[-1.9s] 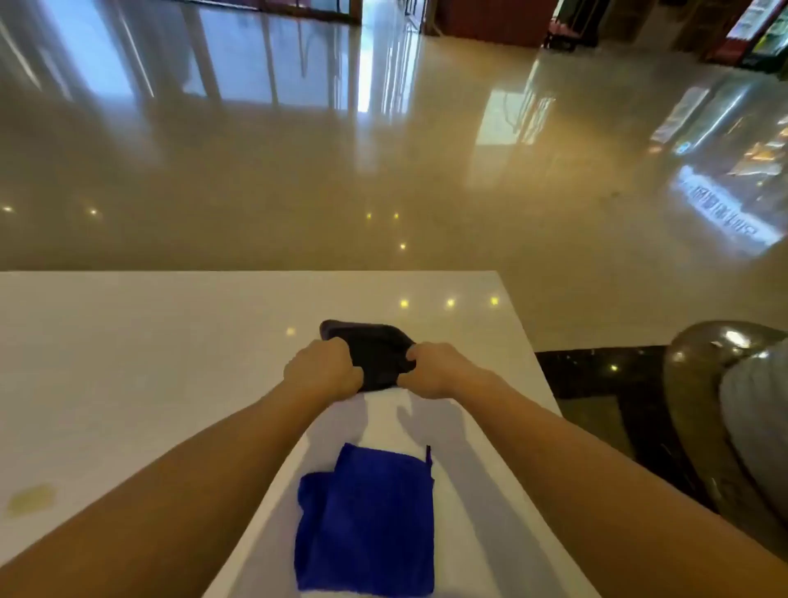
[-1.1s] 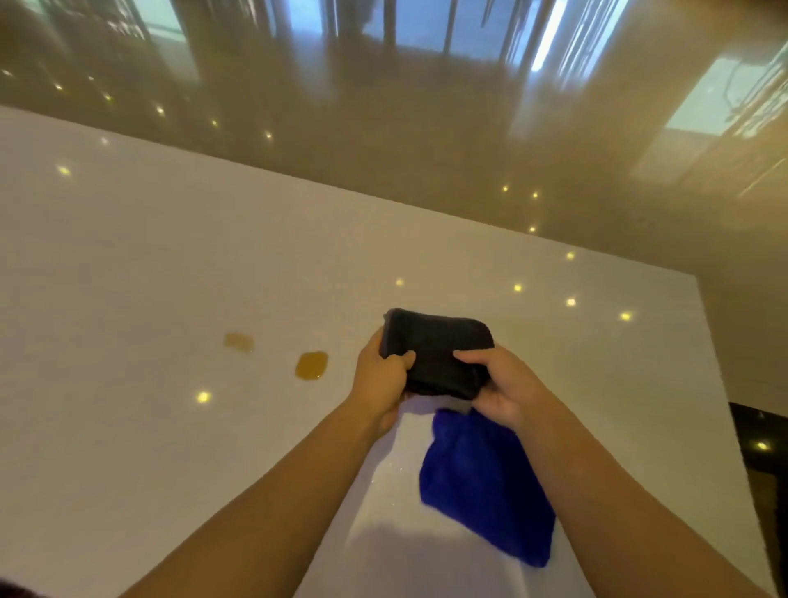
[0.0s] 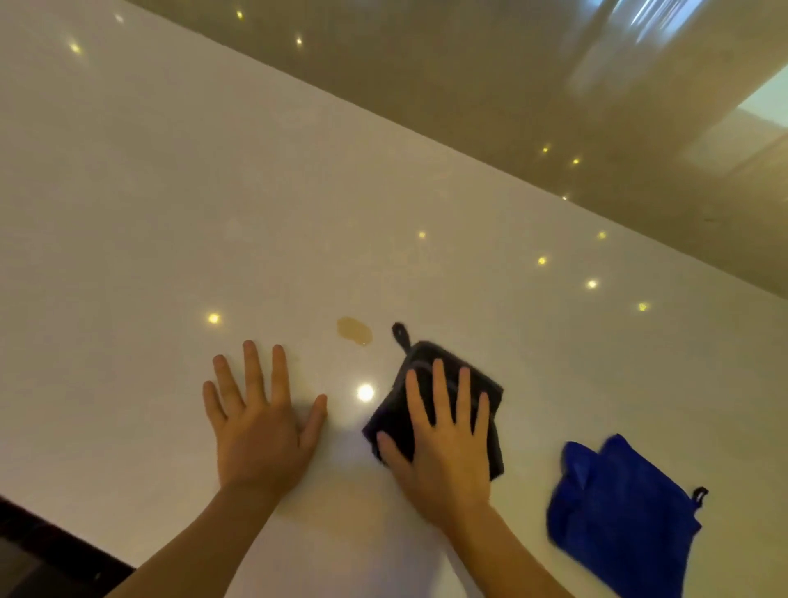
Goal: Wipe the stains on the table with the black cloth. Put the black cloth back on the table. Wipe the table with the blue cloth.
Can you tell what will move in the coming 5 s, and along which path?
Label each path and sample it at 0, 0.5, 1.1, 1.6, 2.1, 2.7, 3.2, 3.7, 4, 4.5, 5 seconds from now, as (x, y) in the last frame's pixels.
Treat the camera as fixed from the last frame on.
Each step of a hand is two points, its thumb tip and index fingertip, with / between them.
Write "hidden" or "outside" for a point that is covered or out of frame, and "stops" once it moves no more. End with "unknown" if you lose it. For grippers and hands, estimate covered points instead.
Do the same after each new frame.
black cloth: (436, 411) (455, 298) (387, 250) (402, 250) (402, 270) (418, 292) (405, 403) (525, 369) (647, 374) stops
blue cloth: (625, 519) (625, 519) (625, 519) (625, 519) (625, 519) (625, 519) (625, 519) (625, 519) (625, 519) (616, 538) (456, 434)
left hand: (319, 401)/(276, 355) (318, 398)/(275, 353) (317, 397)/(276, 352) (320, 395)/(276, 352) (319, 396)/(276, 349) (319, 397)/(275, 352) (322, 391)/(286, 361) (525, 355)/(511, 346) (648, 360)/(625, 351) (586, 520)/(581, 503) (323, 381)/(271, 356)
right hand: (385, 428)/(418, 373) (436, 282)/(443, 258) (344, 257)/(351, 223) (358, 254)/(367, 219) (356, 278)/(367, 242) (372, 300)/(388, 262) (431, 393)/(484, 364) (586, 383)/(587, 360) (741, 390)/(745, 366) (649, 534)/(645, 518) (452, 430)/(463, 377)

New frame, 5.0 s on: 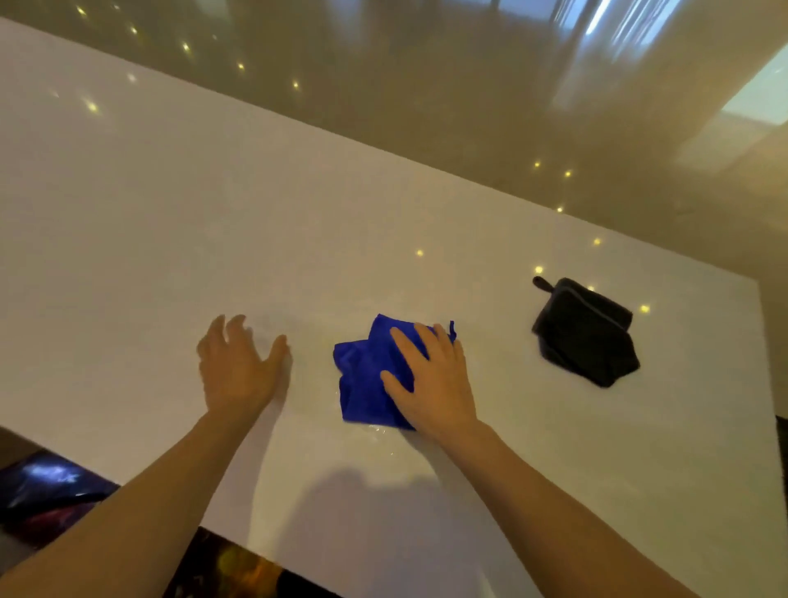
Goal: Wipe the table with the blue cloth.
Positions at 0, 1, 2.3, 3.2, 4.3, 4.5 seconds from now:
blue cloth: (392, 372) (332, 431) (272, 266) (361, 429) (289, 481) (296, 488)
left hand: (284, 338)/(244, 323) (252, 358)/(204, 337) (250, 361)/(210, 340) (251, 362)/(204, 342) (240, 374)/(219, 349) (284, 472)/(271, 434)
right hand: (387, 368)/(399, 330) (316, 487)/(282, 458) (235, 280)/(241, 249) (320, 450)/(332, 399) (253, 473)/(294, 420) (324, 488)/(390, 471)

